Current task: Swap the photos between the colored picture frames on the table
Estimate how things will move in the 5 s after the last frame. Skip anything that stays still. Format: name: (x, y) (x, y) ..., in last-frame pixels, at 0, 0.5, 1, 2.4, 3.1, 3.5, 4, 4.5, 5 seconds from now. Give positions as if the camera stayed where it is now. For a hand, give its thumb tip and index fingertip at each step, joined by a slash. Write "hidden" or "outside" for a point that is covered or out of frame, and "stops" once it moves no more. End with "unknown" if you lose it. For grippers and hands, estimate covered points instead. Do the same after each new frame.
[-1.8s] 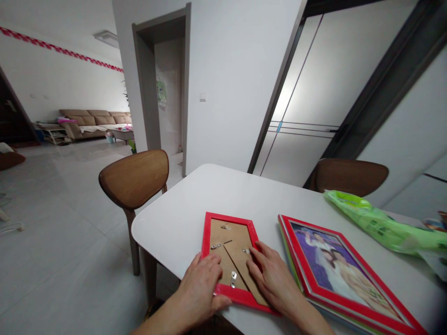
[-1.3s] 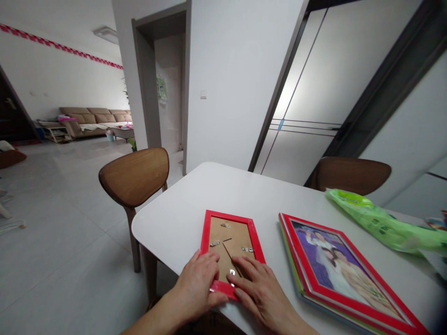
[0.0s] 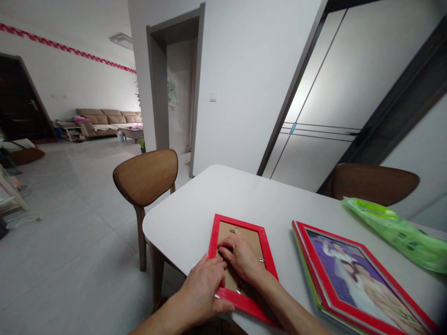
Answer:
red picture frame: (242, 265) (240, 265) (239, 267) (290, 253) (392, 282) (359, 266) (247, 199) (253, 199) (253, 199)
red picture frame: (353, 277) (353, 277) (353, 277) (353, 277) (353, 277) (346, 274) (245, 205) (253, 201) (253, 201)
lime green picture frame: (346, 290) (346, 290) (346, 290) (346, 290) (346, 290) (339, 281) (243, 211) (250, 211) (250, 211)
photo of couple with red dress: hidden hidden hidden hidden (398, 281) (362, 264) (248, 196) (255, 197) (255, 197)
left hand: (233, 314)/(228, 289) (235, 313)/(230, 282) (235, 324)/(228, 293) (296, 282)/(268, 251) (357, 308)/(340, 269) (322, 303)/(312, 261) (230, 210)/(227, 205) (249, 193)/(232, 170) (250, 182)/(255, 195)
right hand: (222, 247)/(219, 252) (220, 245)/(219, 249) (232, 228)/(233, 233) (268, 266)/(263, 246) (435, 300)/(417, 282) (414, 303)/(389, 283) (265, 211)/(255, 204) (272, 200)/(290, 174) (291, 195)/(278, 200)

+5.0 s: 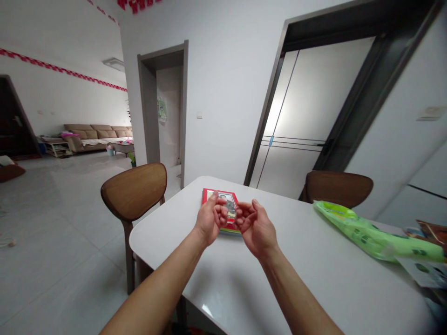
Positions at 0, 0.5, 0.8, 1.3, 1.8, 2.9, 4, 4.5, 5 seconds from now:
red picture frame: (222, 207) (222, 207) (221, 210) (242, 275) (228, 284) (225, 280) (226, 279) (226, 280) (226, 283)
brown frame backing board: hidden hidden hidden (238, 270) (227, 280) (224, 276) (221, 273) (223, 275) (211, 261)
left hand: (219, 191)/(225, 202) (204, 199)/(216, 221) (213, 224)/(217, 229) (251, 311)/(259, 288) outside/(258, 317) (203, 287)/(204, 254) (200, 286)/(205, 255) (201, 286)/(205, 255) (203, 259)/(205, 253)
right hand: (251, 200)/(242, 205) (225, 204)/(224, 219) (221, 234)/(218, 226) (272, 256)/(253, 248) (256, 280)/(250, 257) (231, 269)/(227, 262) (232, 292)/(219, 280) (230, 292)/(226, 274) (226, 271)/(221, 254)

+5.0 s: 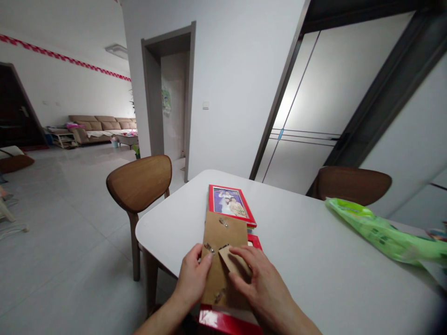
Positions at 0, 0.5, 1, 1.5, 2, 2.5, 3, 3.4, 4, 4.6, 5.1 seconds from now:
red picture frame: (237, 281) (242, 278) (251, 282) (248, 281) (249, 282) (247, 276) stops
brown frame backing board: (226, 261) (183, 256) (181, 253) (181, 253) (181, 253) (181, 253) (181, 253) (181, 253) (181, 253) (203, 251) (251, 275)
photo of couple with red dress: hidden (241, 278) (249, 273) (205, 264) (208, 269) (207, 258) (246, 267) (253, 277) (249, 277) (252, 280) hidden
left hand: (212, 255)/(214, 249) (173, 245)/(172, 243) (267, 323)/(267, 269) (186, 272)/(188, 246) (186, 283)/(189, 263) (203, 297)/(221, 262) (229, 276)/(222, 251) (228, 316)/(235, 275) (223, 323)/(233, 285) (182, 278)/(191, 255) (245, 323)/(241, 290)
right hand: (237, 269)/(232, 251) (267, 269)/(267, 250) (271, 257)/(275, 237) (274, 262)/(273, 251) (267, 262)/(269, 251) (223, 244)/(217, 240) (265, 255)/(261, 241) (265, 257)/(258, 243) (260, 259)/(262, 250) (221, 282)/(216, 257) (276, 315)/(267, 290)

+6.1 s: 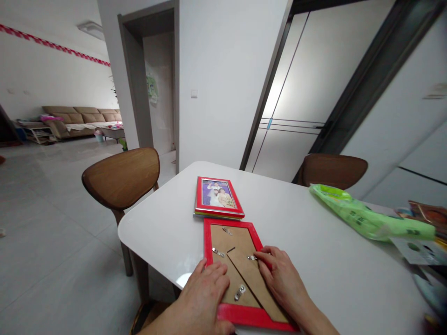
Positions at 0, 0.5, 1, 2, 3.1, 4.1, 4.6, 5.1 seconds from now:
red picture frame: (238, 268) (239, 269) (236, 266) (229, 268) (270, 261) (328, 263) (317, 264) (317, 264)
red picture frame: (218, 195) (218, 195) (218, 195) (218, 195) (218, 195) (218, 195) (214, 205) (238, 262)
brown frame backing board: (237, 266) (238, 267) (235, 264) (230, 266) (261, 253) hidden hidden hidden
photo of couple with red dress: hidden hidden hidden hidden hidden (327, 261) (317, 263) (317, 263)
purple wedding photo: (218, 195) (218, 195) (218, 195) (218, 195) (218, 195) (218, 195) (215, 204) hidden
left hand: (234, 333)/(231, 289) (233, 331)/(228, 291) (224, 330)/(224, 292) (221, 331)/(220, 304) (270, 314)/(260, 293) (272, 261)/(265, 242) (206, 215)/(208, 213) (247, 317)/(255, 288)
right hand: (259, 258)/(253, 254) (261, 262)/(254, 261) (243, 316)/(229, 301) (222, 235)/(221, 238) (274, 268)/(256, 257) (317, 237)/(315, 231) (215, 227)/(212, 221) unknown

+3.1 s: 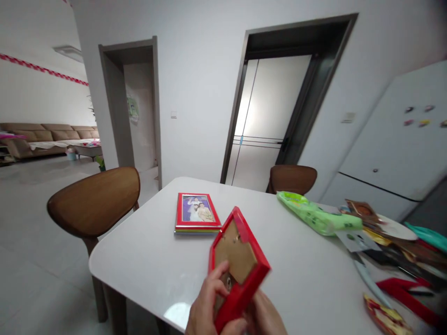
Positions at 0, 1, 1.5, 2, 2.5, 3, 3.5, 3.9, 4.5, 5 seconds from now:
red picture frame: (236, 268) (290, 264) (279, 266) stops
red picture frame: (197, 209) (197, 209) (194, 221) (212, 275) (203, 299) (202, 300) (200, 297) (201, 296) (202, 295) (204, 291)
brown frame backing board: hidden hidden hidden (205, 274) (200, 295) (200, 296) (196, 295) (196, 294) (197, 293) (199, 288)
photo of couple with red dress: hidden (289, 263) (279, 265) stops
purple wedding photo: (197, 208) (197, 208) (194, 220) hidden hidden hidden hidden hidden hidden hidden
left hand: (238, 320)/(231, 302) (247, 271)/(241, 252) (186, 233)/(188, 231) (221, 329)/(226, 297) outside/(234, 334) outside outside/(192, 307) outside/(192, 329) outside/(191, 328) outside/(194, 316)
right hand: (246, 276)/(233, 269) (282, 242)/(281, 237) (195, 244)/(192, 238) unknown

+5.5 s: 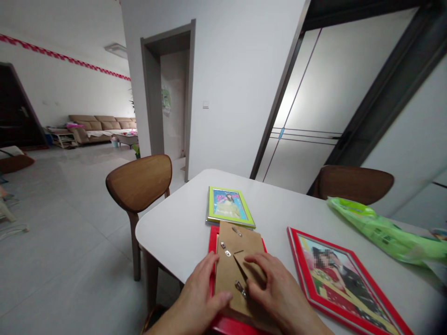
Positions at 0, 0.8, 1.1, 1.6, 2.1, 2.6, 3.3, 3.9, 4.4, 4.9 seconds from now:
red picture frame: (239, 281) (250, 282) (250, 284) (249, 280) stops
brown frame backing board: (242, 273) (182, 262) (177, 259) (177, 259) (177, 259) (177, 259) (177, 259) (177, 259) (185, 254) (253, 278)
purple wedding photo: hidden (250, 282) (250, 275) (204, 262) (208, 268) (212, 251) (257, 281) (250, 280) (251, 283) hidden
left hand: (226, 298)/(221, 258) (173, 254)/(172, 235) (270, 332)/(270, 280) (184, 271)/(184, 248) (182, 282)/(186, 260) (212, 284)/(224, 254) (228, 311)/(230, 271) (215, 331)/(222, 283) (168, 279)/(177, 256) (255, 331)/(252, 293)
right hand: (252, 281)/(241, 262) (275, 269)/(277, 249) (273, 259)/(280, 244) (274, 266)/(275, 252) (264, 265)/(264, 251) (228, 246)/(221, 237) (270, 261)/(261, 248) (260, 259)/(263, 250) (192, 282)/(191, 257) (279, 317)/(272, 294)

